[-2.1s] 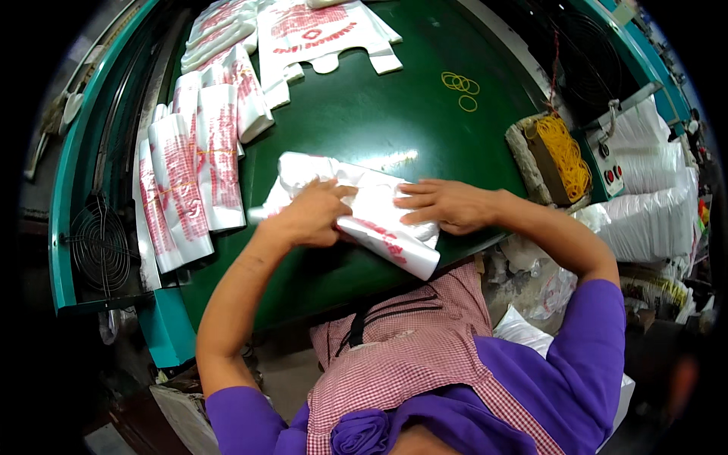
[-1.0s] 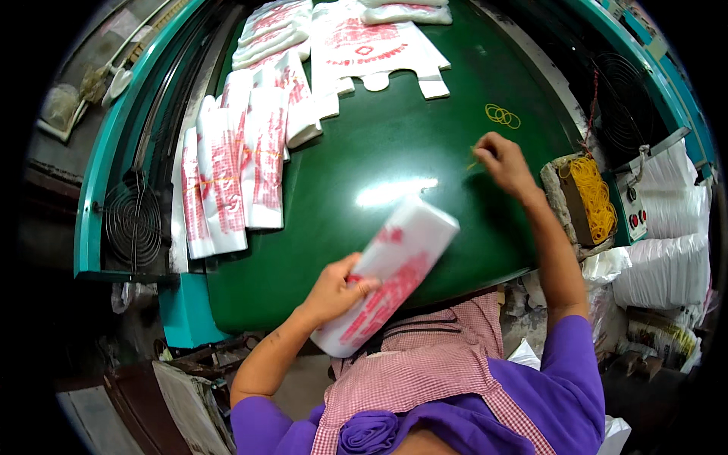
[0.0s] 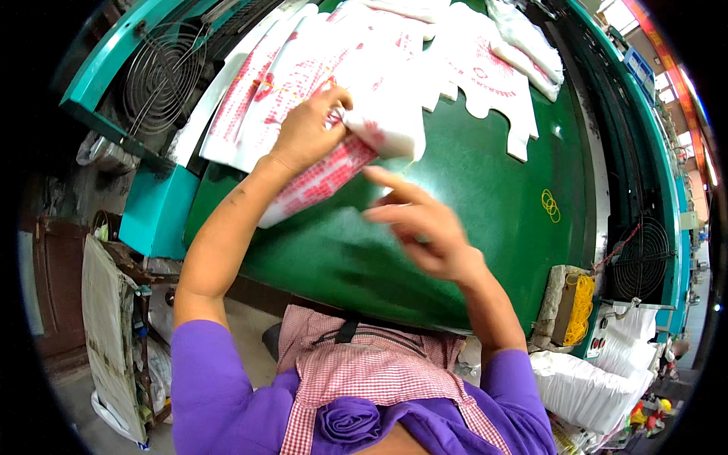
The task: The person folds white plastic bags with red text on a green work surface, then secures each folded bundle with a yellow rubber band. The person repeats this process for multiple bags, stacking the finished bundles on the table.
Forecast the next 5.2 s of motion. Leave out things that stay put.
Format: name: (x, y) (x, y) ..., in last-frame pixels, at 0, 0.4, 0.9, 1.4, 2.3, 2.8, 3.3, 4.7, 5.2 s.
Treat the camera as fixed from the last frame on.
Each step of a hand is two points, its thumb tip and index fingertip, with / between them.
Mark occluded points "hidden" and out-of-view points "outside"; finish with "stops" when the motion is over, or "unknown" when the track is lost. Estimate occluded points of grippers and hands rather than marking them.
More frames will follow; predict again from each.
white plastic bag bundle with red print: (341, 154) (325, 106) (322, 86) (328, 119) stops
white plastic bag bundle with red print: (483, 63) (483, 63) (477, 81) (462, 216) (457, 215) (465, 210) (457, 217) (425, 264) (420, 277)
yellow rubber band: (381, 154) (332, 88) (325, 74) (339, 93) stops
left hand: (350, 129)/(351, 114) (312, 95)/(306, 75) (327, 157)/(341, 135) (340, 281)/(373, 263) (425, 256)/(425, 241) (432, 273)/(451, 267) (419, 266)/(442, 258) (386, 294)/(418, 280) (424, 283)/(431, 254)
right hand: (402, 230)/(382, 210) (388, 189)/(371, 170) (479, 138)/(474, 133) (473, 334)/(489, 298) (466, 266)/(472, 248) (474, 260)/(482, 235) (450, 290)/(473, 258) (435, 327)/(452, 295) (526, 220)/(534, 211)

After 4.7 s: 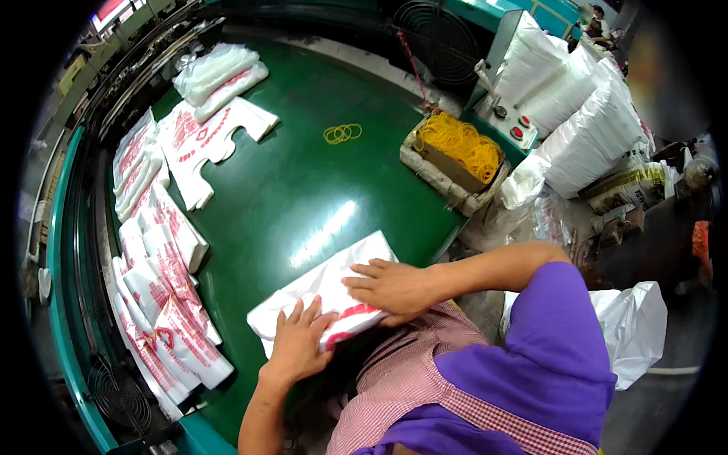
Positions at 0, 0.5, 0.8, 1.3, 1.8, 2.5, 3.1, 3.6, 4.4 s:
white plastic bag bundle with red print: (326, 296) (340, 301) (342, 322) (272, 297) (184, 332) (163, 345) stops
white plastic bag bundle with red print: (196, 136) (196, 136) (196, 136) (196, 136) (196, 136) (196, 139) (195, 146) (221, 207) (297, 246)
yellow rubber band: (354, 131) (354, 131) (359, 123) (288, 238) (182, 330) (163, 344) stops
left hand: (327, 346)/(330, 315) (334, 311)/(318, 289) (333, 333)/(322, 320) (260, 312)/(262, 288) (166, 342)/(153, 337) (210, 329)/(197, 312) (227, 322)/(215, 312) (228, 322)/(216, 311) (280, 364)/(278, 357)
right hand: (383, 318)/(358, 291) (339, 170)/(337, 156) (352, 130)/(354, 128) (291, 226)/(276, 214) (255, 301)/(233, 290) (231, 147)/(232, 144) (238, 168)/(233, 159) (288, 241)/(292, 236) (407, 295)/(393, 293)

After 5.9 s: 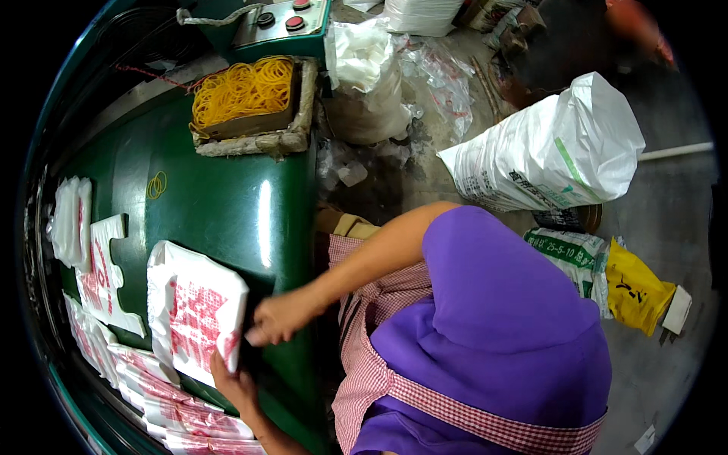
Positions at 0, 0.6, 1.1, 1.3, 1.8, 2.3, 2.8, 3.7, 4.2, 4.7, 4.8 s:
white plastic bag bundle with red print: (196, 313) (244, 341) (253, 357) (256, 354) (264, 353) (193, 343) (222, 383) (190, 393) stops
white plastic bag bundle with red print: (102, 273) (102, 273) (102, 273) (102, 273) (102, 273) (102, 273) (102, 273) (114, 295) (203, 332) (197, 333) (194, 334)
yellow rubber band: hidden hidden (144, 210) (144, 210) (160, 181) (201, 380) (234, 428) (189, 401) stops
left hand: (240, 359)/(223, 347) (250, 388)/(238, 364) (296, 374)/(267, 351) (263, 385)/(254, 380) (281, 349)/(264, 342) (195, 368)/(182, 344) (213, 392)/(202, 394) (239, 390)/(227, 384) (333, 383)/(295, 367) (261, 372)/(255, 366) (245, 338)/(243, 335)
right hand: (251, 341)/(250, 333) (268, 293)/(255, 321) (306, 330)/(267, 321) (252, 315)/(251, 295) (172, 168)/(169, 160) (178, 329)/(171, 332) (266, 380)/(257, 407) (152, 271)/(150, 272) (315, 256)/(265, 270) (322, 258)/(307, 267) (290, 274)/(277, 280)

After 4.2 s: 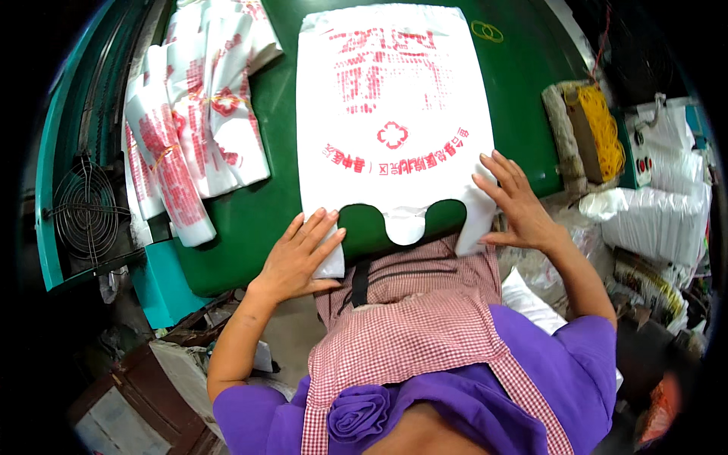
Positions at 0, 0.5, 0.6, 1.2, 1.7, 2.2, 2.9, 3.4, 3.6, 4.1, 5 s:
white plastic bag bundle with red print: (392, 114) (394, 110) (391, 104) (386, 91) (382, 103) (384, 170) (384, 160) (382, 164) (386, 163) (403, 202) (421, 152)
left hand: (330, 272)/(343, 227) (330, 192)/(330, 181) (369, 160)/(361, 155) (381, 179)/(393, 166) (372, 187)/(380, 152) (352, 227)/(365, 207) (370, 196)/(378, 175) (335, 162)/(326, 147) (380, 181)/(372, 135) (407, 207)/(404, 178) (376, 176)/(376, 125)
right hand: (487, 219)/(475, 177) (488, 227)/(479, 216) (475, 203)/(466, 191) (423, 142)/(420, 106) (418, 204)/(412, 162) (466, 193)/(450, 151) (448, 207)/(432, 163) (423, 138)/(432, 129) (526, 104)/(524, 91) (606, 90)/(609, 95) (493, 68)/(466, 48)

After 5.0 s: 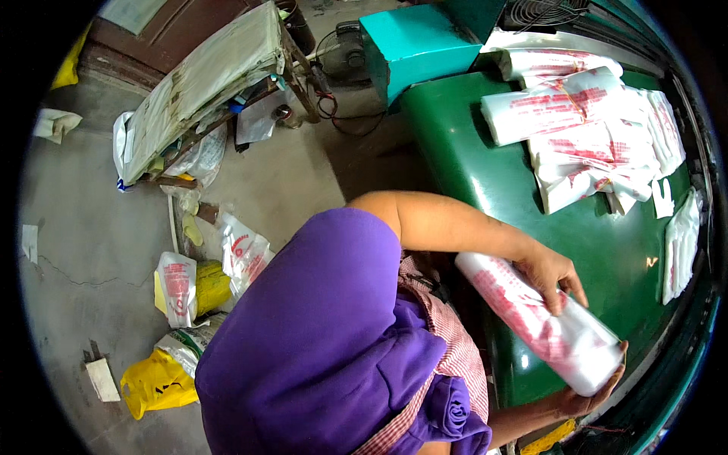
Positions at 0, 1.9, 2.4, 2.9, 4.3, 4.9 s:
white plastic bag bundle with red print: (540, 321) (609, 207) (610, 207) (609, 199) (645, 205) (628, 216)
white plastic bag bundle with red print: hidden hidden hidden hidden (651, 281) (658, 309)
yellow rubber band: hidden hidden hidden hidden (650, 206) (641, 221)
left hand: (553, 311)/(580, 307) (563, 215)/(586, 205) (561, 214)/(584, 203) (548, 217)/(575, 198) (583, 218)/(589, 218) (571, 297)/(621, 268)

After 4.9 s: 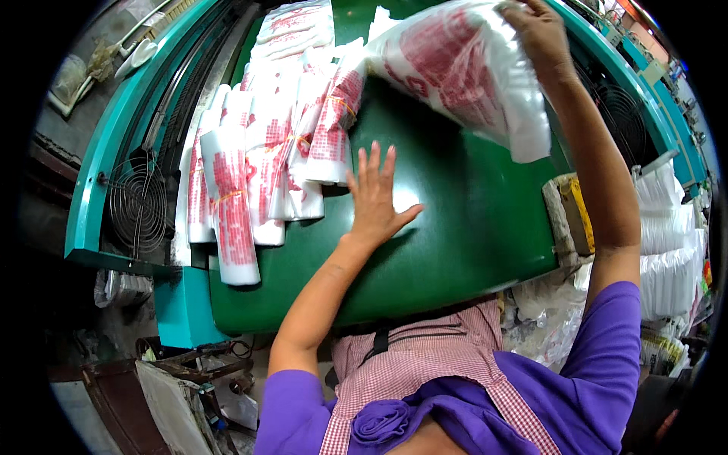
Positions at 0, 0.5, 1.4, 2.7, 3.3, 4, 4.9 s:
white plastic bag bundle with red print: (461, 68) (438, 135) (438, 207) (442, 195) (414, 249) (417, 261) (429, 233)
yellow rubber band: (509, 141) (509, 141) (509, 141) (509, 141) (509, 141) (509, 141) (476, 182)
left hand: (420, 206)/(389, 149) (375, 204)/(375, 190) (374, 260)/(377, 254) (399, 242)/(413, 226) (380, 268)/(397, 258) (383, 303)/(398, 275) (414, 236)/(413, 219)
right hand: (498, 5)/outside (448, 61)/(444, 38) (494, 284)/(490, 277) (444, 282)/(441, 256) (470, 261)/(446, 256) (475, 284)/(475, 267) (467, 183)/(461, 171)

